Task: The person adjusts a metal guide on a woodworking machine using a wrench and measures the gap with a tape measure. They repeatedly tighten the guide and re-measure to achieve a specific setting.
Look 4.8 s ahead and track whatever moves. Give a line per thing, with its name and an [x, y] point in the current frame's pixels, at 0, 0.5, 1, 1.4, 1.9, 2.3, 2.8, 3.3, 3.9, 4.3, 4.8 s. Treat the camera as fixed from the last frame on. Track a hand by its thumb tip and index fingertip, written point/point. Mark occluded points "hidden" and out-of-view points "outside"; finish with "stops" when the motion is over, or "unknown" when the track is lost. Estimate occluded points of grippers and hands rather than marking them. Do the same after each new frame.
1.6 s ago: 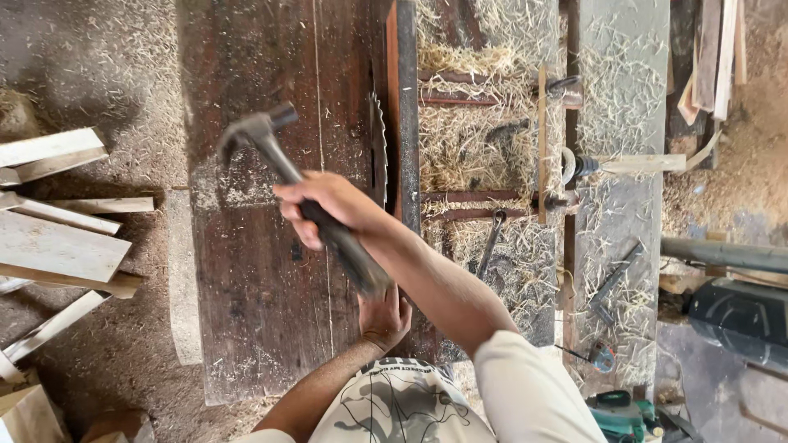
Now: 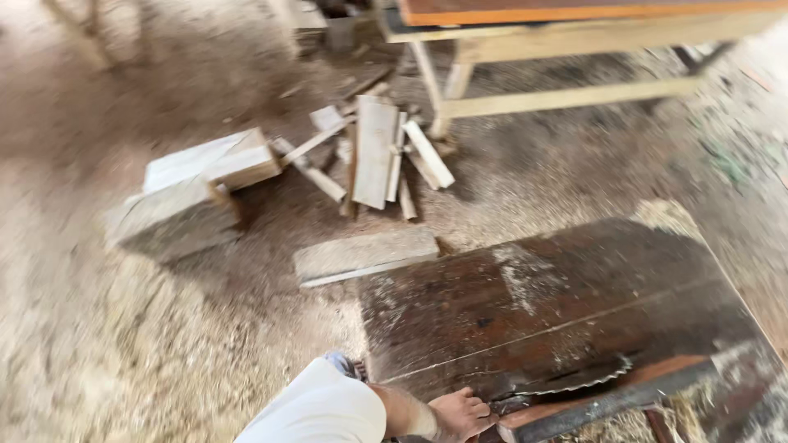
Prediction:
left hand: [479, 436]/[495, 415] [466, 389]/[481, 362] [458, 407]/[474, 379] outside/[435, 422] outside/[436, 430] outside outside outside outside outside outside

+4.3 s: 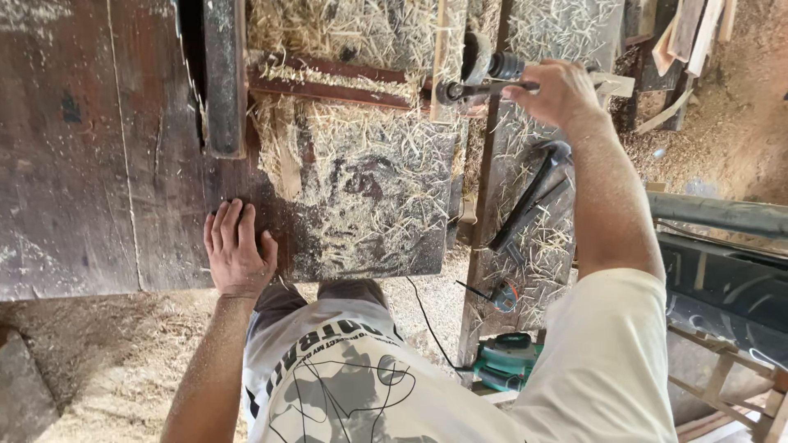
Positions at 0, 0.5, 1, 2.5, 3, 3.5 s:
metal combination wrench: [517, 86] [514, 63] [513, 87] outside outside outside
right hand: [505, 96]/[524, 92] [497, 83]/[526, 71] [499, 90]/[530, 74] outside outside outside

